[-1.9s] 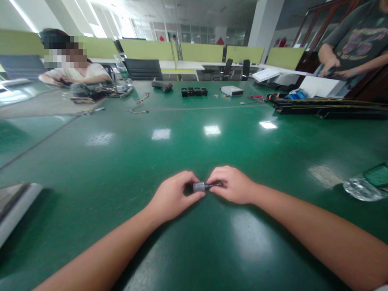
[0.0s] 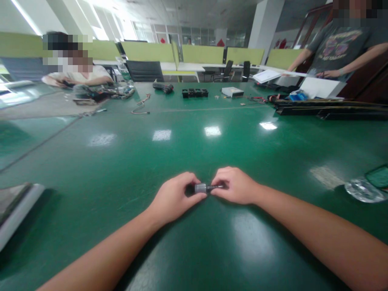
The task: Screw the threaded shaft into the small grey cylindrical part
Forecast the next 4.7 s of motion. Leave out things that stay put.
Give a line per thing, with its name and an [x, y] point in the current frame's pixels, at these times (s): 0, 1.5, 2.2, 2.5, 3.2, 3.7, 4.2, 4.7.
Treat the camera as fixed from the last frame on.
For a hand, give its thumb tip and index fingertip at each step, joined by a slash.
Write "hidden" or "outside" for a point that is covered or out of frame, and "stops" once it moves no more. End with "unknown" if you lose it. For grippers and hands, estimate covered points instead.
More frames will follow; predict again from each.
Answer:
right hand: [212, 193]/[213, 190] [219, 193]/[205, 173] [214, 192]/[208, 186] [213, 192]/[208, 189] [211, 193]/[207, 190] [212, 194]/[208, 191] [212, 194]/[211, 191] [215, 192]/[215, 190]

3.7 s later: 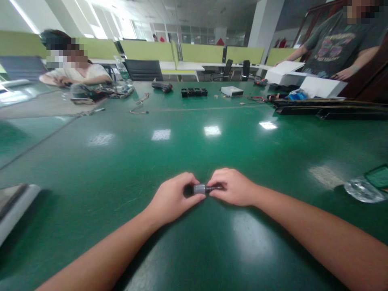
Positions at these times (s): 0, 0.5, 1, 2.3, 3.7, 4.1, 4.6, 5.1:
right hand: [211, 194]/[207, 191] [211, 195]/[210, 191] [214, 192]/[214, 190] [219, 192]/[216, 189] [216, 194]/[207, 186] [213, 195]/[206, 189] [210, 193]/[205, 189] [210, 192]/[208, 190]

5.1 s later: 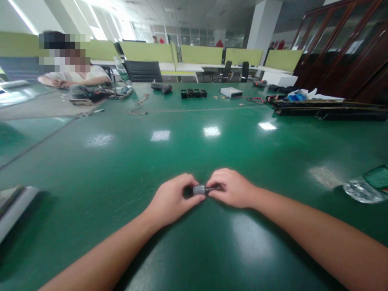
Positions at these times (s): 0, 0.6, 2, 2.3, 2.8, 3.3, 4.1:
right hand: [210, 194]/[208, 192] [211, 195]/[209, 192] [216, 193]/[216, 190] [219, 192]/[221, 190] [226, 189]/[225, 189] [219, 197]/[208, 184] [212, 195]/[207, 188]

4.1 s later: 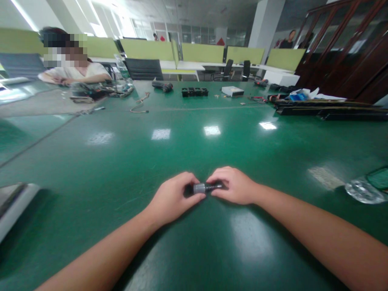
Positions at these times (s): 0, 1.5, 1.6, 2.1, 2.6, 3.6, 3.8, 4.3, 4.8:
right hand: [213, 194]/[208, 186] [213, 193]/[212, 190] [213, 193]/[213, 190] [214, 193]/[214, 190] [215, 193]/[215, 190] [220, 191]/[221, 190] [220, 192]/[221, 190] [226, 186]/[227, 185] [218, 192]/[207, 178]

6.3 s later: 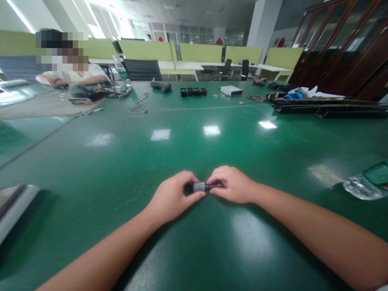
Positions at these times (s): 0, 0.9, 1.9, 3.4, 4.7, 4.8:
right hand: [211, 192]/[208, 189] [212, 192]/[212, 188] [219, 188]/[219, 186] [215, 192]/[206, 184] [211, 193]/[206, 189] [211, 193]/[206, 189]

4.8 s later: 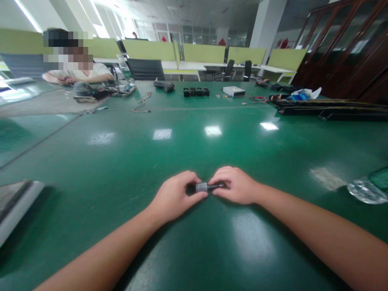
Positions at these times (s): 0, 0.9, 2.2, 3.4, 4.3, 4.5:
right hand: [214, 193]/[209, 189] [216, 192]/[212, 188] [217, 191]/[217, 188] [224, 187]/[223, 185] [220, 188]/[218, 186] [218, 191]/[209, 180]

